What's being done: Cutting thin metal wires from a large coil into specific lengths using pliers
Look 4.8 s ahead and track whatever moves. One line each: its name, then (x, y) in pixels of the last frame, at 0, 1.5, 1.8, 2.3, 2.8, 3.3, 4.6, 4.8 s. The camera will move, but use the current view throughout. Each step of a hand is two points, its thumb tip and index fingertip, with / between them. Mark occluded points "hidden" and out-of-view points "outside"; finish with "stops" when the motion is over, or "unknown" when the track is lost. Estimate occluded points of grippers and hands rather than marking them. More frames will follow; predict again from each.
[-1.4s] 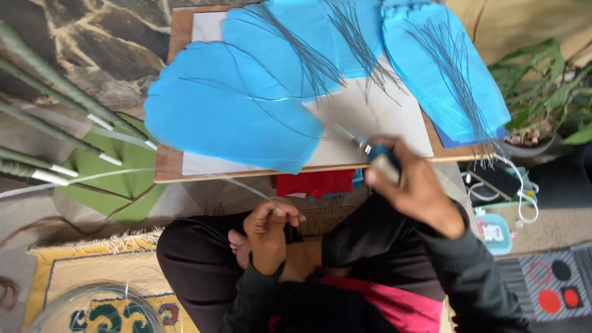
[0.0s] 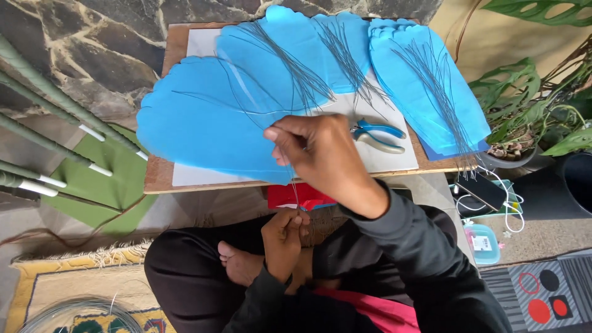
long silver wire strand of the coil: hidden hidden hidden hidden hidden (267, 233) (294, 237) (296, 237)
short silver wire length: (294, 185) (288, 151) (278, 64) (206, 72) (213, 29) (334, 168) (305, 190) (310, 189)
thin curved wire length: (245, 93) hidden (283, 68) (252, 93) (256, 106) stops
left hand: (298, 220)/(305, 220) (300, 218)/(307, 216) (298, 219)/(312, 220) (301, 232)/(307, 228) (281, 230)/(285, 220) (274, 191)/(270, 182) (309, 200)/(308, 194) (314, 200)/(313, 197)
right hand: (271, 137)/(267, 136) (291, 144)/(286, 142) (291, 89)/(288, 92) (237, 82)/(238, 93) (249, 58)/(243, 58) (310, 171)/(298, 155) (305, 185)/(303, 174) (307, 179)/(307, 176)

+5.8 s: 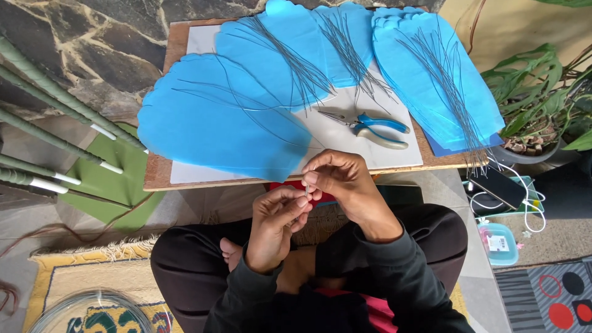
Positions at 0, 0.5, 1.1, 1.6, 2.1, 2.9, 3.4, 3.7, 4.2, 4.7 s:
long silver wire strand of the coil: (306, 194) (300, 186) (291, 193) (290, 193) (260, 157) (267, 169) (267, 178) (280, 177) (265, 176) (290, 164)
short silver wire length: (308, 188) (302, 177) (293, 178) (297, 164) (256, 122) (178, 102) (189, 108) (205, 134) (204, 133) (167, 133)
left hand: (305, 199)/(307, 196) (297, 194)/(301, 189) (289, 203)/(293, 197) (285, 205)/(292, 200) (261, 166)/(263, 162) (199, 117)/(198, 114) (214, 131)/(220, 128) (280, 183)/(280, 170) (275, 176)/(276, 181) (239, 141)/(250, 149)
right hand: (308, 176)/(306, 174) (306, 160)/(306, 158) (294, 145)/(291, 137) (298, 125)/(299, 121) (294, 172)/(280, 154) (286, 183)/(280, 180) (284, 188)/(279, 190) (290, 182)/(284, 186) (284, 203)/(273, 193) (313, 182)/(300, 166)

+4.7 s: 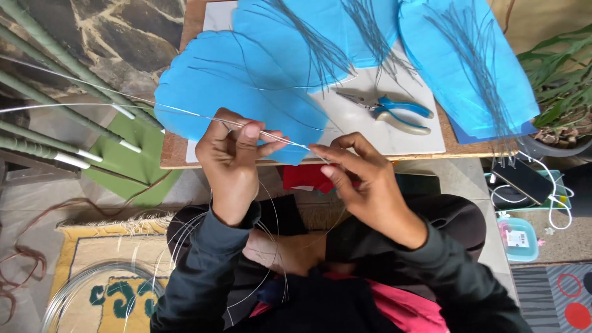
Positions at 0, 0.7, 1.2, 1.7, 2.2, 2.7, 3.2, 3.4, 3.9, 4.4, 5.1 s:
blue-handled needle-nose pliers: (385, 108) (385, 108) (386, 103) (361, 186) (284, 229) (282, 223) (287, 218) (289, 213) (295, 211) (298, 213) (316, 221)
long silver wire strand of the coil: (301, 146) (320, 171) (310, 197) (286, 192) (290, 204) (296, 209) (298, 206) (300, 201) (309, 204) (228, 225) (265, 282)
short silver wire length: (176, 109) (188, 127) (163, 172) (148, 186) (178, 216) (182, 230) (187, 235) (189, 240) (205, 244) (208, 222) (201, 163)
left hand: (249, 120)/(260, 129) (277, 148)/(285, 154) (257, 175)/(264, 178) (230, 180)/(234, 181) (231, 199)/(230, 199) (232, 205)/(239, 209) (236, 206)/(241, 210) (239, 206)/(246, 211) (249, 209)/(254, 212) (252, 203)/(258, 206) (249, 175)/(253, 177)
right hand: (324, 166)/(312, 148) (349, 180)/(329, 165) (387, 130)/(401, 111) (359, 208)/(354, 189) (288, 266)/(288, 252) (276, 249)/(280, 245) (281, 243)/(286, 241) (281, 235)/(289, 231) (278, 224)/(286, 226) (287, 220)/(288, 235) (304, 228)/(313, 245)

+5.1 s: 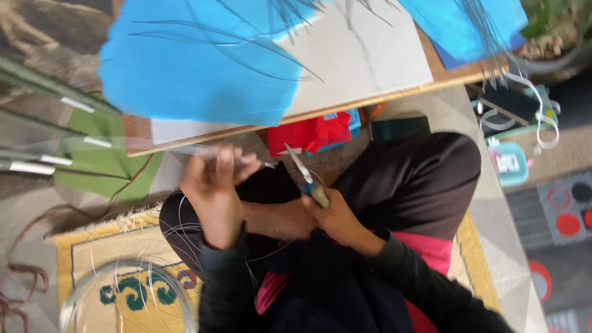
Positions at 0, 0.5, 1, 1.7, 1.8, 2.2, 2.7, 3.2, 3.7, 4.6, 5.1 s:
blue-handled needle-nose pliers: (309, 183) (315, 185) (312, 185) (312, 183) (313, 183) (315, 189) (305, 196) (269, 205) (258, 219) (345, 54) (337, 47)
long silver wire strand of the coil: (268, 254) (266, 256) (258, 255) (260, 253) (260, 253) (262, 253) (253, 254) (195, 253) (209, 271) (205, 265) (200, 262)
short silver wire length: (166, 145) (167, 63) (175, 56) (177, 52) (173, 46) (171, 24) (186, 56) (205, 97) (229, 150) stops
thin wavy wire length: (185, 148) (180, 77) (173, 79) stops
left hand: (224, 148)/(230, 150) (240, 86)/(244, 88) (125, 82)/(130, 64) (127, 72)/(132, 51) (127, 63)/(131, 50) (139, 21)/(135, 19) outside (268, 189)/(269, 173) (278, 187)/(282, 181) (288, 179)/(292, 184) (300, 181)/(297, 186)
right hand: (298, 194)/(310, 208) (311, 204)/(316, 207) (311, 202)/(311, 206) (310, 204)/(311, 206) (310, 204)/(311, 206) (312, 207)/(312, 207) (305, 219)/(308, 218) (281, 231)/(285, 232) (291, 244)/(255, 229) (352, 71)/(350, 34) (286, 180)/(272, 179)

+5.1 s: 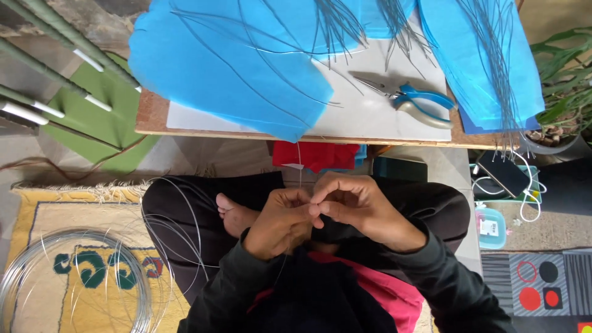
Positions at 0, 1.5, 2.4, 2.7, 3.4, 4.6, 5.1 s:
long silver wire strand of the coil: (208, 265) (329, 217) (330, 193) (335, 178) (334, 168) (314, 201) (315, 167)
short silver wire length: (301, 166) (301, 166) (301, 166) (301, 166) (301, 166) hidden (329, 156)
left hand: (320, 204)/(316, 208) (326, 236)/(327, 231) (311, 214)/(312, 206) (310, 217)/(312, 213) (295, 200)/(296, 199) (253, 116)/(279, 107) (305, 173)/(326, 180)
right hand: (317, 203)/(305, 200) (337, 198)/(329, 189) (362, 173)/(363, 166) (381, 142)/(383, 132) (424, 127)/(422, 119) (352, 160)/(342, 146) (346, 141)/(339, 128)

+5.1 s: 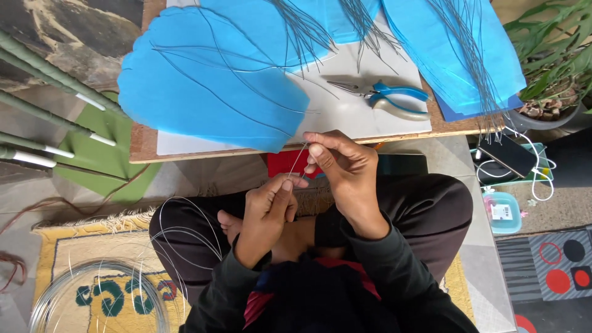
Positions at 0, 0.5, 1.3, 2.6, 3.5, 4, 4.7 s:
long silver wire strand of the coil: (290, 174) (297, 178) (301, 178) (303, 178) (309, 177) (307, 190) (302, 180)
short silver wire length: (296, 162) (302, 171) (304, 171) (308, 171) (314, 160) (313, 169) (328, 144)
left hand: (284, 181)/(306, 184) (295, 189)/(300, 175) (287, 203)/(299, 175) (296, 199)/(302, 188) (298, 195)/(311, 186) (293, 222)/(303, 210) (279, 222)/(289, 219)
right hand: (313, 146)/(306, 135) (313, 153)/(310, 144) (315, 156)/(314, 143) (320, 153)/(320, 140) (325, 125)/(325, 126) (335, 94)/(334, 93) (375, 64)/(374, 59)

